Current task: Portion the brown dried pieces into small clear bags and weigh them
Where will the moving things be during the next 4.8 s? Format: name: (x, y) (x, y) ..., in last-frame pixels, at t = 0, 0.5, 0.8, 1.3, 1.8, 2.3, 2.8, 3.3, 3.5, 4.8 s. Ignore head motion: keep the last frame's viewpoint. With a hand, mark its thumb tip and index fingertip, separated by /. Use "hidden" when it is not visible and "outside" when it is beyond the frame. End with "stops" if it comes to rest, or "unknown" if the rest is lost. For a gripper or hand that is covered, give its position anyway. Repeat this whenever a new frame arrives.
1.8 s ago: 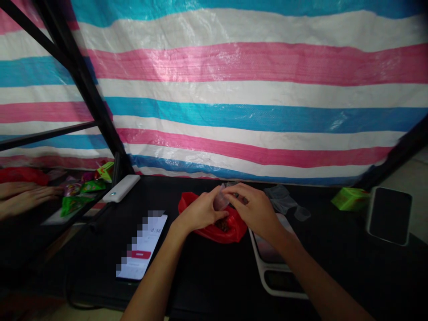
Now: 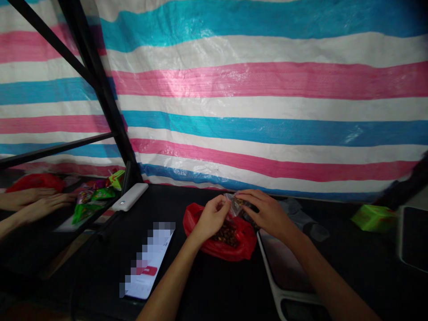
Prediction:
small clear bag: (237, 208) (239, 214) (243, 217) (237, 208) (239, 214) (233, 212) (232, 211) (233, 212) (233, 211) hidden
left hand: (232, 199)/(229, 209) (243, 209)/(236, 217) (243, 212)/(236, 220) (230, 204)/(221, 210) (234, 228)/(238, 200) (234, 229)/(239, 192) (235, 225)/(241, 194) (237, 228)/(242, 193) (236, 226)/(241, 194) (230, 205)/(234, 204)
right hand: (241, 205)/(233, 198) (239, 217)/(242, 219) (246, 216)/(248, 222) (242, 212)/(239, 198) (238, 218)/(235, 203) (244, 213)/(238, 214) (246, 214)/(238, 213) (249, 210)/(241, 210) (247, 211)/(240, 211) (260, 208)/(254, 204)

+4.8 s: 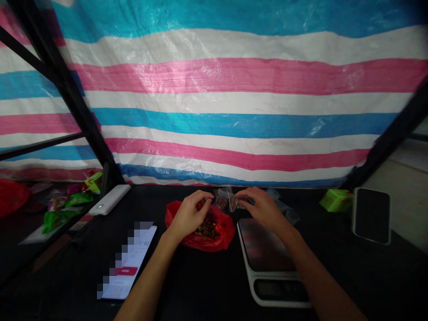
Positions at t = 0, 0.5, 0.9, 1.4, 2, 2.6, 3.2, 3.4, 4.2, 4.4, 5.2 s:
small clear bag: (233, 202) (219, 201) (223, 207) (222, 208) (222, 210) (222, 213) (223, 215) (224, 215) (223, 211) (224, 210) (218, 205)
left hand: (211, 200)/(216, 199) (219, 202)/(216, 211) (223, 209)/(223, 210) (222, 208)/(224, 210) (221, 205)/(219, 208) (221, 208)/(220, 212) (222, 211)/(221, 214) (223, 214)/(219, 219) (223, 208)/(221, 216) (220, 212)/(214, 218) (209, 210)/(211, 191)
right hand: (241, 201)/(235, 197) (232, 202)/(224, 200) (226, 209)/(223, 209) (227, 210)/(224, 210) (227, 213)/(221, 214) (226, 212)/(223, 218) (226, 213)/(225, 220) (227, 218)/(229, 222) (225, 211)/(226, 215) (231, 208)/(233, 214) (221, 210)/(219, 198)

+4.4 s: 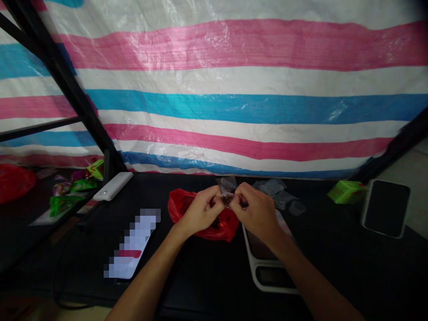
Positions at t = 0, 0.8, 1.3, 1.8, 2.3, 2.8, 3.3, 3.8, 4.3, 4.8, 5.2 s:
red plastic bag of brown dried pieces: (205, 221) (205, 221) (205, 221) (205, 221) (205, 221) (205, 221) (199, 217) (198, 217) (204, 226) (208, 223) (202, 226)
small clear bag: (228, 199) (222, 194) (215, 195) (214, 196) (213, 194) (255, 188) (251, 193) stops
left hand: (224, 201)/(217, 207) (212, 199)/(214, 180) (216, 210)/(222, 183) (217, 213)/(221, 185) (214, 208)/(222, 185) (212, 202)/(217, 186) (200, 193)/(206, 190) (180, 232)/(197, 215) (175, 242)/(184, 246) (187, 229)/(193, 216) (172, 236)/(180, 217)
right hand: (235, 197)/(237, 203) (225, 199)/(223, 187) (225, 201)/(220, 189) (229, 196)/(224, 194) (229, 198)/(222, 197) (269, 181)/(265, 178) (265, 174)/(255, 174) (230, 239)/(220, 198) (239, 214)/(225, 211) (231, 213)/(230, 216) (230, 228)/(216, 212)

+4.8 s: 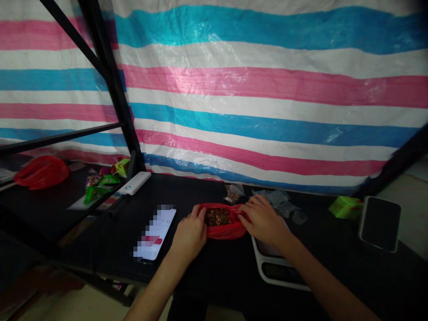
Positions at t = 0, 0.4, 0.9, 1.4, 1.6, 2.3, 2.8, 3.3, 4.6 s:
red plastic bag of brown dried pieces: (221, 221) (216, 222) (214, 222) (215, 222) (223, 222) (207, 211) stops
smartphone with lit screen: (155, 234) (155, 234) (156, 224) (152, 210) stops
small clear bag: (233, 193) (233, 193) (233, 193) (233, 193) (235, 192) (242, 186) (240, 199) (236, 199) (228, 204)
left hand: (202, 224)/(207, 214) (191, 228)/(197, 213) (155, 235)/(140, 218) (195, 213)/(196, 196) (218, 216)/(220, 208) (217, 228)/(227, 215) (243, 192)/(240, 198) (238, 193)/(236, 201) (231, 207)/(232, 200)
right hand: (241, 214)/(239, 217) (240, 227)/(228, 212) (239, 229)/(226, 210) (236, 219)/(227, 207) (237, 195)/(233, 194) (246, 183)/(242, 186) (240, 196)/(238, 195) (237, 201)/(235, 194) (230, 209)/(227, 198)

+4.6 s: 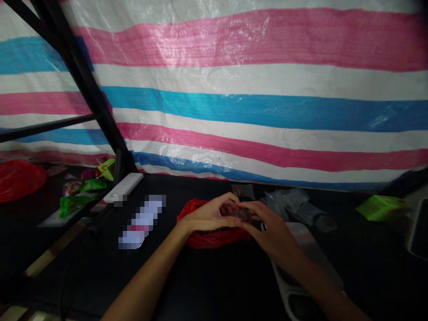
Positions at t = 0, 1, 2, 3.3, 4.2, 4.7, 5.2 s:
red plastic bag of brown dried pieces: (211, 228) (211, 228) (211, 228) (215, 227) (218, 223) stops
small clear bag: (237, 212) (230, 211) (231, 210) (252, 205) (273, 204) (268, 204) (268, 204)
left hand: (245, 224)/(244, 209) (237, 235)/(242, 207) (234, 231)/(243, 202) (219, 190)/(225, 190) (220, 193)/(221, 195) (228, 196)/(230, 199) (225, 195)/(226, 199)
right hand: (242, 221)/(237, 206) (246, 221)/(235, 210) (251, 216)/(243, 212) (251, 230)/(242, 229) (282, 198)/(277, 195) (271, 204)/(268, 189) (286, 206)/(269, 201)

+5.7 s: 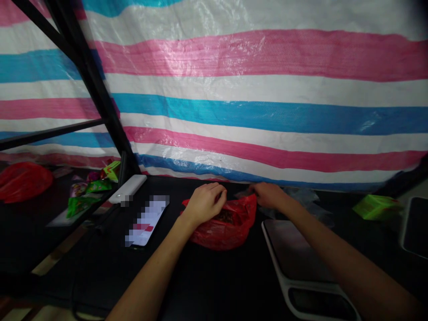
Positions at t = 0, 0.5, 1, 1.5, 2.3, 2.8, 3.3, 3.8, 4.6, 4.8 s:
small clear bag: (245, 193) (240, 188) (239, 185) (238, 189) (243, 191) (243, 196) (239, 198) (238, 197) (232, 206) (231, 203)
left hand: (225, 193)/(225, 200) (244, 202)/(242, 198) (234, 189)/(232, 191) (237, 191)/(235, 193) (247, 207)/(244, 202) (241, 204)/(238, 210) (230, 193)/(228, 199) (222, 186)/(223, 198) (241, 228)/(241, 210) (241, 222)/(239, 209)
right hand: (254, 195)/(249, 194) (255, 199)/(241, 195) (248, 205)/(233, 193) (241, 210)/(230, 203) (243, 200)/(242, 201) (242, 203)/(241, 206) (248, 199)/(248, 189) (251, 197)/(250, 183) (245, 206)/(237, 194) (245, 206)/(238, 191)

